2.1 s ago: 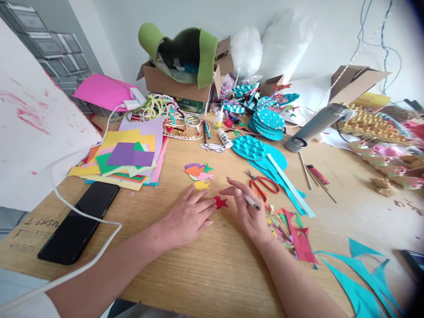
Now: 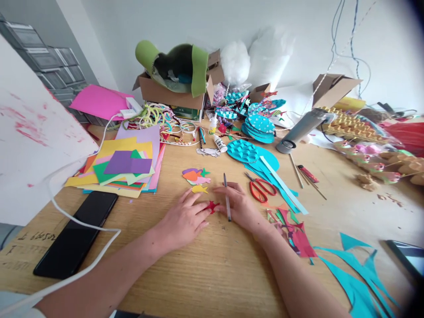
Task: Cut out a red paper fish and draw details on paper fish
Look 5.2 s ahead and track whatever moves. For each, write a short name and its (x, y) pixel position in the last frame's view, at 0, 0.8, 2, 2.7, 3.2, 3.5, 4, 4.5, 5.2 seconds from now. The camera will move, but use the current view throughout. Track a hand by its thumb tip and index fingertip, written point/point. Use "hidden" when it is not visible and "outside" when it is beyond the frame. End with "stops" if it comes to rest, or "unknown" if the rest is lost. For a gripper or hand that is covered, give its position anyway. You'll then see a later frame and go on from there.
gray pen: (227, 198) (249, 188) (238, 189) stops
red paper fish: (211, 207) (218, 202) stops
left hand: (208, 222)/(215, 210) (212, 221)/(218, 205) (212, 219)/(216, 205) (211, 219)/(216, 205) (211, 216)/(214, 207) (209, 211)/(208, 210) (210, 213)/(210, 212) (211, 217)/(211, 217) (209, 211)/(209, 212)
right hand: (216, 204)/(214, 191) (238, 182)/(227, 175) (220, 188)/(224, 195) stops

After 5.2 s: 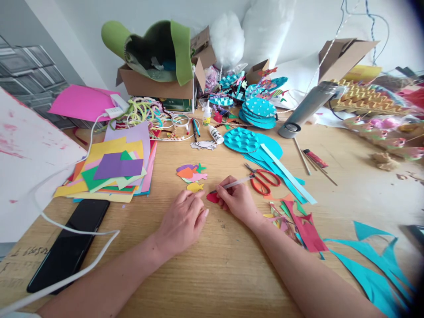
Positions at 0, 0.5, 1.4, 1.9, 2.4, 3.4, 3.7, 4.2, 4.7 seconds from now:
left hand: (205, 211)/(206, 212) (203, 206)/(206, 199) (208, 215)/(207, 214) (207, 215)/(206, 215) (207, 214)/(207, 215) (207, 214)/(208, 213) (208, 214)/(208, 212) (207, 215)/(208, 212) (209, 215)/(212, 207)

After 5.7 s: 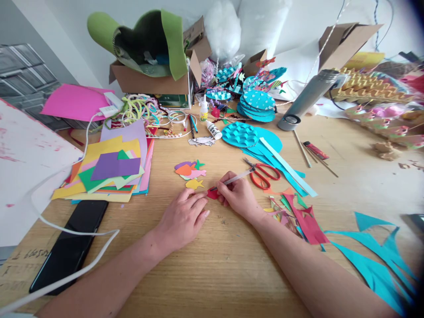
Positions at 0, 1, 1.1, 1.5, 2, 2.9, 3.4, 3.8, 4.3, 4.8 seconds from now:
left hand: (207, 211)/(210, 202) (208, 211)/(211, 202) (207, 210)/(211, 202) (207, 211)/(211, 202) (207, 211)/(212, 202) (207, 210)/(211, 201) (198, 204)/(203, 188) (195, 203)/(204, 188) (196, 207)/(209, 191) (195, 207)/(210, 192)

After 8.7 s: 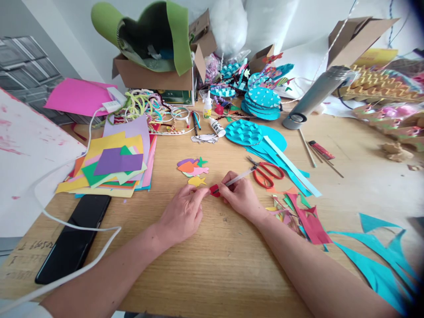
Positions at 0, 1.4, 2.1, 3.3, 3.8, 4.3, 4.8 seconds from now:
left hand: (197, 204)/(212, 191) (197, 204)/(212, 191) (192, 200)/(207, 186) (213, 216)/(218, 200) stops
right hand: (219, 186)/(222, 190) (222, 181)/(229, 186) (221, 176)/(227, 182) (220, 180)/(227, 181) stops

